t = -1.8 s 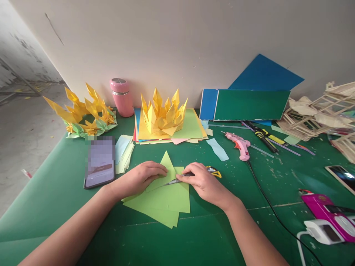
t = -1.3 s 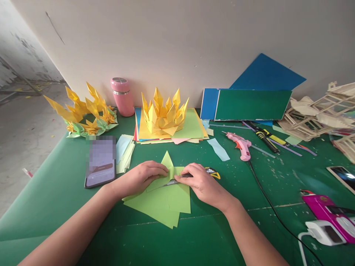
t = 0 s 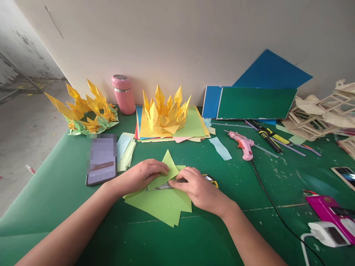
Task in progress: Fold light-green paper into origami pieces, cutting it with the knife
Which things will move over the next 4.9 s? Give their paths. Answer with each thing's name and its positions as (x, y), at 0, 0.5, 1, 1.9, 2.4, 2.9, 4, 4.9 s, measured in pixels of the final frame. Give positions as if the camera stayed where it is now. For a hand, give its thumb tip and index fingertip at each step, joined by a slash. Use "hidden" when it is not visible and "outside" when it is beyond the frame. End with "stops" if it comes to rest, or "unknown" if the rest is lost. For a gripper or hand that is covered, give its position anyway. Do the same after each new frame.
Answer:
yellow utility knife: (189, 183) (200, 159) (207, 165) stops
light-green folded paper triangle: (168, 168) (169, 168) (171, 171) (192, 145) stops
light-green paper strip: (156, 182) (159, 179) (155, 169) (146, 148) (140, 144) (134, 152) stops
light-green paper sheet: (169, 200) (169, 200) (169, 200) (169, 200) (159, 186) (166, 181) stops
left hand: (162, 173)/(169, 176) (165, 187)/(172, 173) (161, 165)/(162, 168) (143, 152)/(147, 147) (140, 153)/(146, 151) (161, 164)/(159, 156) (158, 157)/(148, 154) (166, 165)/(161, 168)
right hand: (182, 184)/(167, 184) (202, 161)/(191, 153) (181, 171)/(176, 156) (205, 152)/(203, 145) (173, 181)/(170, 166) (174, 182)/(171, 160) (182, 165)/(180, 165) (173, 177)/(172, 174)

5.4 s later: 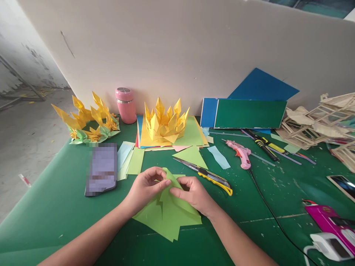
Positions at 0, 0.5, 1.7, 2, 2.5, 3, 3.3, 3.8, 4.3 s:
light-green paper sheet: (174, 196) (177, 191) (179, 195) (179, 196) (180, 198) (180, 201) (179, 202) (179, 202) (177, 206)
left hand: (173, 181)/(164, 180) (174, 182)/(165, 182) (175, 188)/(168, 188) (172, 187)/(174, 187) (172, 189)/(177, 187) (169, 191)/(181, 185) (168, 194)/(184, 185) (166, 198)/(184, 186) (163, 199)/(186, 189)
right hand: (168, 190)/(171, 194) (174, 181)/(171, 178) (177, 177)/(176, 178) (176, 176)/(178, 178) (179, 173)/(181, 178) stops

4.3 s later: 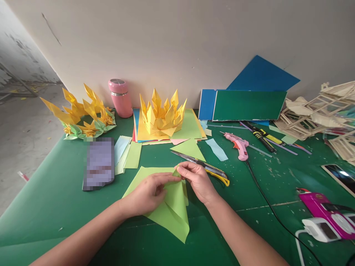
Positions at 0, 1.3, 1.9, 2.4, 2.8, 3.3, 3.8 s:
light-green paper sheet: (174, 198) (173, 184) (160, 164) (168, 167) (163, 180) (160, 189) (162, 191)
left hand: (161, 192)/(183, 181) (163, 185)/(177, 169) (152, 158)/(149, 140) (160, 162)/(157, 155) (160, 162)/(154, 155) (160, 170)/(162, 167) (163, 173)/(168, 177)
right hand: (176, 167)/(176, 170) (171, 169)/(174, 174) (180, 166)/(179, 168) (174, 175)/(176, 172) (177, 187)/(160, 190) (171, 196)/(164, 199) (176, 190)/(170, 195)

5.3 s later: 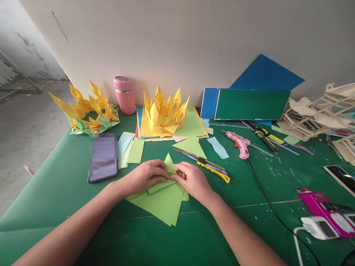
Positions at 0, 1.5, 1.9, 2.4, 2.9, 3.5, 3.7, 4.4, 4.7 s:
yellow utility knife: (205, 163) (205, 163) (205, 163) (205, 163) (205, 163) (200, 159) (198, 168) (199, 174) (200, 176)
left hand: (165, 178)/(169, 181) (164, 178)/(171, 180) (164, 178)/(170, 182) (162, 176)/(167, 183) (165, 185)/(169, 181) (165, 185)/(168, 183) (166, 186)/(168, 185) (165, 175)/(170, 180) (165, 174)/(170, 179)
right hand: (172, 176)/(176, 178) (182, 179)/(181, 186) (176, 182)/(176, 191) (159, 187)/(158, 197) (187, 164)/(186, 169) (199, 162)/(196, 158) (196, 170)/(190, 166) (191, 177)/(181, 174) (194, 178)/(184, 176)

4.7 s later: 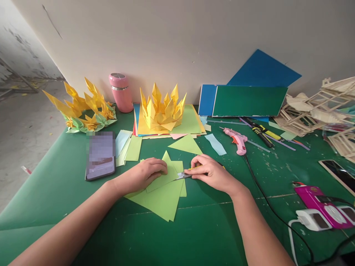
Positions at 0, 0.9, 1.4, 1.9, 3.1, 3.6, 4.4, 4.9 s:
yellow utility knife: (197, 172) (193, 176) (188, 179) (179, 187) (204, 165) stops
light-green paper sheet: (169, 171) (169, 171) (169, 170) (169, 170) (164, 178) (171, 171) (194, 141) (194, 141)
light-green paper strip: hidden hidden hidden (158, 183) (140, 145) (135, 140) (130, 148) (130, 148)
light-green paper sheet: (158, 199) (158, 199) (158, 199) (158, 199) (158, 199) (158, 199) (154, 189) (167, 186)
left hand: (163, 172)/(168, 176) (162, 172)/(168, 177) (163, 172)/(168, 177) (162, 172)/(168, 176) (140, 148)/(142, 140) (135, 149)/(141, 147) (160, 169)/(159, 156) (163, 191)/(169, 166)
right hand: (192, 175)/(182, 173) (183, 178)/(176, 178) (182, 181)/(174, 181) (175, 190)/(167, 190) (169, 184)/(164, 171) (181, 173)/(176, 171) (165, 193)/(162, 167) (177, 185)/(183, 176)

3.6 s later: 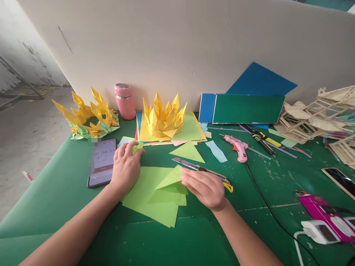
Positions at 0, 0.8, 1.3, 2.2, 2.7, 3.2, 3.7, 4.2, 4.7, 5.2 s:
light-green paper sheet: (172, 179) (195, 148) stops
light-green paper strip: (138, 147) (132, 154) stops
light-green paper sheet: (152, 197) (156, 197) (169, 193) (166, 191) (168, 199) (171, 200) (169, 186) (169, 188) (167, 185) (167, 179)
light-green paper sheet: hidden hidden (187, 208) (147, 188) (192, 225) (173, 231) (154, 209) stops
light-green paper sheet: hidden hidden hidden (184, 220) (195, 229) (187, 226) (173, 216) stops
left hand: (137, 156)/(143, 153) (162, 176)/(161, 162) (164, 199)/(171, 173) (140, 242)/(138, 249) (146, 210)/(140, 236) (161, 212)/(168, 192) (156, 190)/(159, 187) (156, 195)/(160, 182) (154, 194)/(158, 177) (151, 174)/(149, 166)
right hand: (183, 181)/(178, 178) (167, 201)/(164, 174) (179, 192)/(185, 183) (166, 191)/(171, 170) (166, 186)/(169, 164) (170, 183)/(171, 167) (174, 180)/(177, 163) (175, 178)/(170, 167) (176, 176)/(172, 161) (180, 169)/(188, 179)

